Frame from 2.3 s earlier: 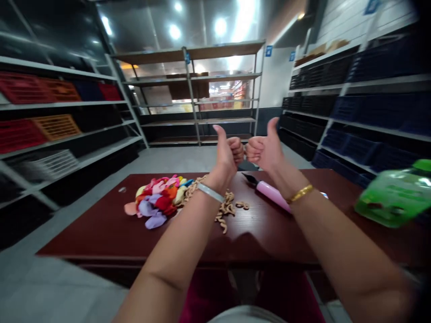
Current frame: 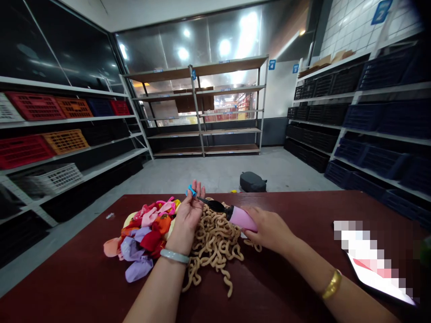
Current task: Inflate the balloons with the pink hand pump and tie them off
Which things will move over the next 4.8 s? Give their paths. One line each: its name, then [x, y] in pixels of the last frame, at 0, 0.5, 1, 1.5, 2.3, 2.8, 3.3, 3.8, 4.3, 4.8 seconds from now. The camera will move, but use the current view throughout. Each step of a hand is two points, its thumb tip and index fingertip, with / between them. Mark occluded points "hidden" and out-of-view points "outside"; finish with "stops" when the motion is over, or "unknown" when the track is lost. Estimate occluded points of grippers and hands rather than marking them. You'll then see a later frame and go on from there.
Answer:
pink hand pump with black nozzle: [241, 218] [241, 218] [243, 215] [244, 213] [241, 217] [241, 217] [248, 218] [245, 219] [250, 221] [246, 223]
blue balloon: [191, 191] [192, 193] [201, 195] [203, 196] [200, 197] [162, 185] [199, 189] [175, 181] [187, 187] [188, 182]
left hand: [190, 192]/[190, 183] [196, 192]/[196, 185] [212, 195]/[211, 192] [217, 197]/[216, 194] [211, 195]/[213, 196] [176, 185]/[180, 188] [217, 196]/[220, 196] [195, 186]/[195, 189] [210, 194]/[210, 197] [210, 192]/[210, 196]
right hand: [246, 229]/[241, 208] [246, 229]/[242, 208] [248, 227]/[243, 205] [249, 225]/[244, 203] [243, 230]/[241, 207] [247, 229]/[248, 217] [248, 226]/[248, 212] [247, 227]/[247, 214] [247, 228]/[252, 218] [242, 230]/[248, 221]

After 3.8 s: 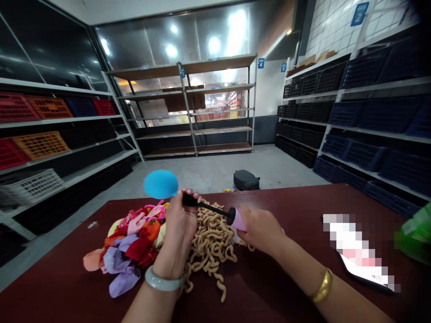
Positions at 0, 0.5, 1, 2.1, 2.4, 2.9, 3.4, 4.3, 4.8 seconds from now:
blue balloon: [161, 184] [175, 189] [175, 185] [177, 185] [142, 182] [186, 189] [144, 182] [173, 182] [150, 190]
left hand: [184, 188]/[183, 192] [200, 196]/[200, 199] [199, 194]/[200, 198] [203, 195]/[203, 199] [170, 186]/[171, 191] [214, 202]/[215, 204] [175, 188]/[176, 192] [204, 196]/[204, 200] [188, 192]/[189, 197]
right hand: [239, 227]/[239, 214] [240, 228]/[244, 218] [235, 231]/[240, 222] [235, 231]/[240, 223] [236, 232]/[241, 223] [238, 232]/[242, 222] [234, 234]/[240, 225] [235, 232]/[240, 220] [243, 227]/[247, 214]

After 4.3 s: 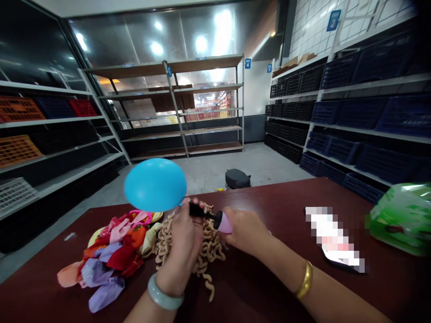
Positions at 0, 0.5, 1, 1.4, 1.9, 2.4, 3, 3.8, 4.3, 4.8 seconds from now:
pink hand pump with black nozzle: [224, 223] [232, 217] [227, 223] [225, 223] [231, 220] [226, 223] [229, 222] [223, 224] [229, 223] [224, 223]
blue balloon: [156, 185] [130, 195] [157, 192] [94, 196] [146, 193] [138, 185] [136, 194] [90, 196] [141, 197] [87, 196]
left hand: [190, 198]/[190, 201] [173, 195]/[175, 199] [201, 204]/[202, 206] [147, 193]/[151, 197] [187, 202]/[192, 204] [180, 197]/[184, 201] [182, 199]/[187, 203] [142, 192]/[148, 192] [197, 202]/[200, 205] [148, 193]/[153, 198]
right hand: [222, 231]/[227, 219] [231, 226]/[234, 212] [224, 232]/[228, 218] [221, 231]/[226, 217] [227, 229]/[230, 213] [219, 232]/[227, 218] [224, 232]/[229, 217] [220, 235]/[226, 222] [224, 232]/[230, 219] [220, 236]/[227, 221]

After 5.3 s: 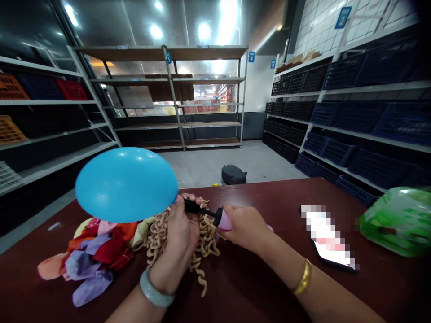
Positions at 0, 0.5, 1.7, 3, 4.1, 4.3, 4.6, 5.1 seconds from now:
blue balloon: [127, 184] [95, 176] [71, 179] [57, 184] [85, 185] [69, 189] [99, 186] [133, 189]
left hand: [185, 194]/[187, 198] [159, 185]/[163, 191] [151, 182]/[154, 188] [144, 183]/[148, 189] [158, 186]/[161, 191] [146, 186]/[149, 191] [165, 190]/[167, 195] [195, 199]/[195, 202]

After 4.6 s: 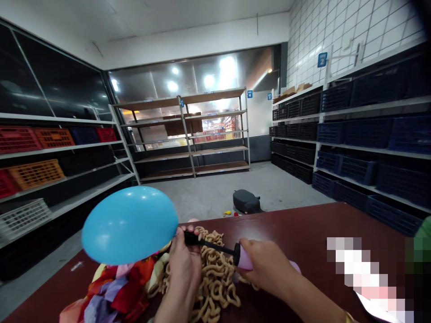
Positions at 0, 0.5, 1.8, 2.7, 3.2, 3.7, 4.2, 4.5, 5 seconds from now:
pink hand pump with black nozzle: [243, 257] [240, 260] [244, 260] [260, 239] [292, 266] stops
blue balloon: [130, 224] [157, 226] [159, 221] [142, 204] [217, 195] [248, 192] [207, 187] [178, 194] [144, 205]
left hand: [184, 225]/[185, 231] [212, 234]/[212, 237] [214, 233]/[215, 235] [181, 227]/[181, 230] [228, 240]/[227, 256] [240, 247]/[243, 262] [191, 225]/[191, 232] [170, 221]/[168, 227] [175, 219]/[177, 227]
right hand: [244, 270]/[244, 253] [242, 272]/[240, 256] [237, 273]/[231, 239] [255, 246]/[253, 229] [239, 251]/[237, 254] [244, 239]/[240, 246] unknown

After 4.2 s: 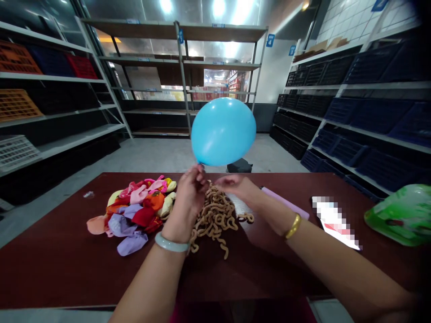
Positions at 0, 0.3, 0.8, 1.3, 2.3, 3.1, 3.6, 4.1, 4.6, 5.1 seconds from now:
blue balloon: [223, 132] [188, 137] [153, 141] [205, 134] [212, 139] [238, 154] [233, 140] [275, 137] [217, 145] [218, 147]
curly beige tie: hidden hidden [211, 174] [229, 170] [230, 178] [236, 183] [224, 172] [233, 172] [223, 176] [223, 182]
left hand: [203, 166]/[202, 173] [179, 161]/[177, 167] [186, 160]/[187, 168] [223, 175]/[220, 179] [230, 180]/[230, 184] [235, 183]/[230, 191] [236, 174]/[230, 179] [242, 175]/[236, 175] [225, 175]/[225, 180] [227, 184]/[228, 184]

